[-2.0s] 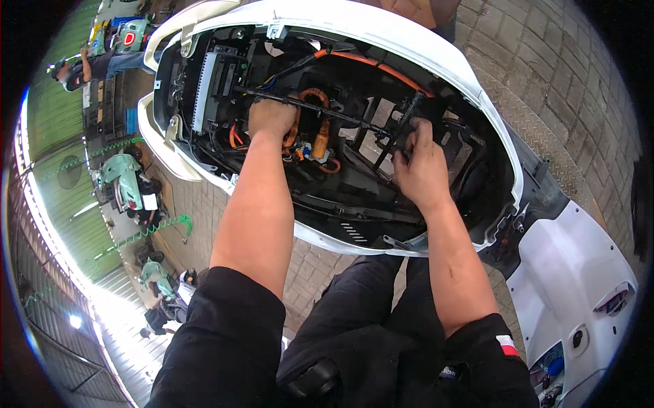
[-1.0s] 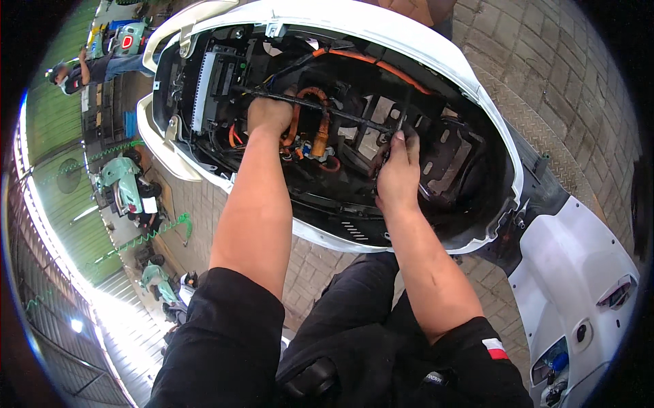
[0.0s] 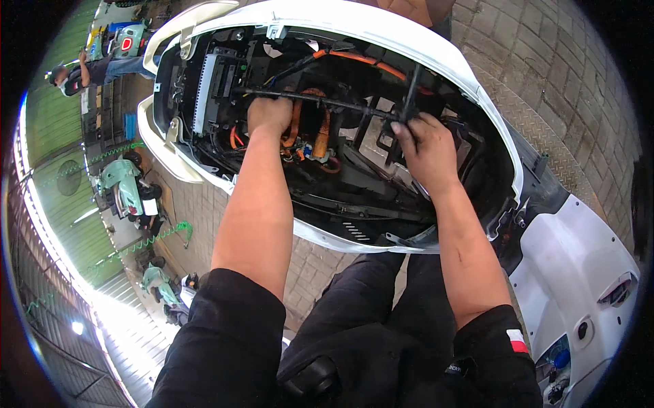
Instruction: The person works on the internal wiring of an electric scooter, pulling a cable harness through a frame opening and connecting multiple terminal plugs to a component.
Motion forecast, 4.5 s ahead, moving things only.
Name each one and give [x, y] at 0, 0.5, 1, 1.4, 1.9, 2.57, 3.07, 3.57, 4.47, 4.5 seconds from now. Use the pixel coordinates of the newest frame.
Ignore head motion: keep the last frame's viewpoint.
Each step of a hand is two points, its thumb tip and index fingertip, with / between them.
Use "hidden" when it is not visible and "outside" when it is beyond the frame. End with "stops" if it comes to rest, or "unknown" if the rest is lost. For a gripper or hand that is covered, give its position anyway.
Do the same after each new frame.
black T-handle socket wrench: [342, 104] [348, 107] [351, 107] [343, 112] [348, 108] [346, 114] [341, 121] [342, 120] [346, 116] [345, 115]
left hand: [290, 90]/[280, 97] [284, 89]/[275, 98] [293, 84]/[273, 93] [287, 76]/[270, 86] [290, 77]/[273, 86] [283, 79]/[270, 90] [286, 76]/[272, 88] [286, 76]/[274, 87] [286, 81]/[271, 91] [285, 81]/[271, 91]
right hand: [404, 128]/[408, 124] [405, 119]/[399, 118] [407, 137]/[406, 137] [402, 134]/[396, 140] [408, 133]/[419, 107] [402, 133]/[419, 116] [388, 132]/[389, 160] [405, 142]/[416, 124] [399, 150]/[398, 122] [401, 151]/[398, 124]

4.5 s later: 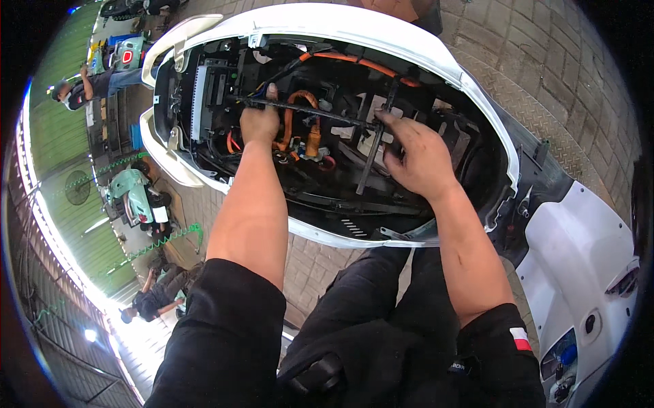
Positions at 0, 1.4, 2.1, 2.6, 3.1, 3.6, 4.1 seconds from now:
black T-handle socket wrench: [327, 114] [320, 123] [329, 122] [372, 144] [388, 153] [373, 152] [349, 146]
left hand: [273, 86]/[262, 96] [270, 85]/[262, 93] [265, 94]/[265, 100] [251, 103]/[250, 100] [255, 98]/[254, 98] [256, 107]/[252, 117] [281, 149]/[259, 137]
right hand: [386, 145]/[381, 119] [355, 134]/[368, 131] [364, 141]/[373, 142] [430, 175]/[440, 190] [443, 190]/[449, 206] [435, 191]/[444, 204] [409, 172]/[419, 182]

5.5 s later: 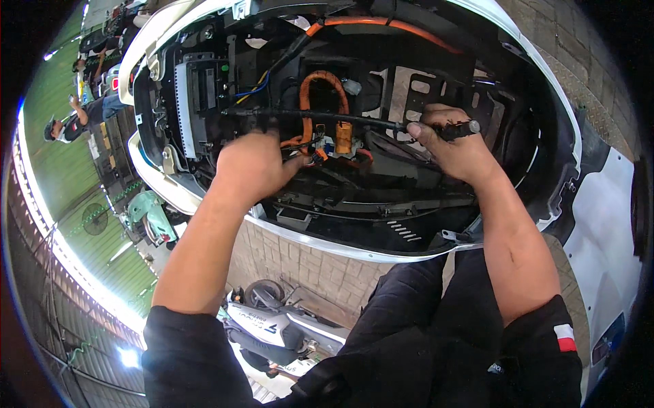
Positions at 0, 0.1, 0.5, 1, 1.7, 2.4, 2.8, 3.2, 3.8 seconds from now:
left hand: [296, 158]/[267, 142] [302, 156]/[277, 142] [361, 151]/[343, 131] [366, 135]/[369, 98] [364, 145]/[365, 121] stops
right hand: [407, 129]/[419, 135] [405, 129]/[418, 135] [404, 140]/[422, 138] [406, 152]/[421, 143] [409, 155]/[426, 145] stops

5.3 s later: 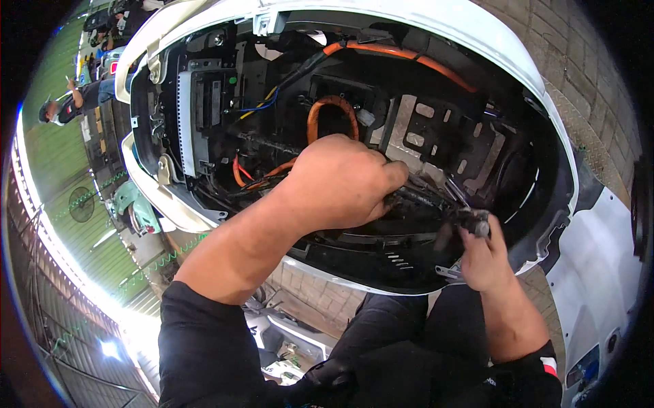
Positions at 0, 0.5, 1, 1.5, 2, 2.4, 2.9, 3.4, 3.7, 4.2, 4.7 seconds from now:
black T-handle socket wrench: [368, 178] [362, 175] [361, 178] [366, 174] [367, 172] [364, 170] [365, 167] [366, 167] [363, 169] [363, 166] [363, 161]
left hand: [381, 203]/[385, 179] [373, 199]/[376, 179] [378, 199]/[379, 180] [376, 191]/[372, 171] [373, 192]/[368, 170] [367, 186]/[363, 166] [361, 180]/[356, 160] [359, 181]/[354, 162] [354, 180]/[348, 162] [354, 176]/[349, 156] [351, 173]/[344, 154]
right hand: [459, 227]/[453, 209] [445, 250]/[446, 220] [446, 208]/[449, 178] [453, 225]/[452, 205] [434, 215]/[452, 194] [450, 200]/[456, 199] [443, 208]/[450, 209] [440, 201]/[439, 210] [446, 202]/[447, 195] [448, 212]/[453, 183] [455, 198]/[463, 185]

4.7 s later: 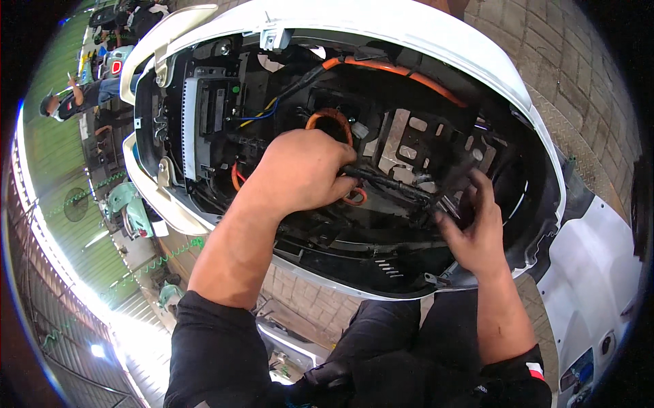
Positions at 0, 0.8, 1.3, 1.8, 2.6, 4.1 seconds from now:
black T-handle socket wrench: [354, 171] [355, 174] [348, 181] [339, 174] [342, 179] [334, 161]
left hand: [342, 183]/[336, 164] [339, 182]/[335, 163] [335, 185]/[329, 167] [285, 193]/[273, 184] [281, 168]/[250, 170] [282, 162]/[253, 167]
right hand: [442, 207]/[451, 194] [443, 191]/[434, 197] [422, 219]/[433, 212] [398, 211]/[401, 197] [400, 205]/[395, 190] [381, 173]/[386, 185]

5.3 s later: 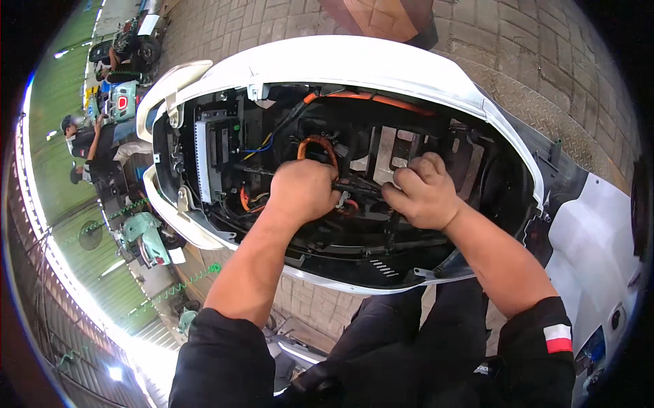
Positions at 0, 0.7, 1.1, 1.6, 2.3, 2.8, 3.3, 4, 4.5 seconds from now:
black T-handle socket wrench: [332, 183] [329, 185] [343, 183] [391, 294] [348, 298] [336, 240] [386, 242] [413, 215] [398, 230]
left hand: [335, 198]/[326, 184] [338, 196]/[330, 183] [364, 194]/[356, 179] [374, 298]/[375, 283] [333, 290]/[338, 271] [354, 268]/[360, 258] [354, 224]/[362, 208] [271, 190]/[270, 173] [264, 198]/[264, 179]
right hand: [398, 199]/[390, 188] [397, 198]/[398, 191] [418, 194]/[418, 188] [513, 224]/[475, 226] [420, 264]/[337, 233] [467, 308]/[406, 268] [470, 288]/[459, 273] [499, 271]/[492, 256] [496, 265]/[489, 252]

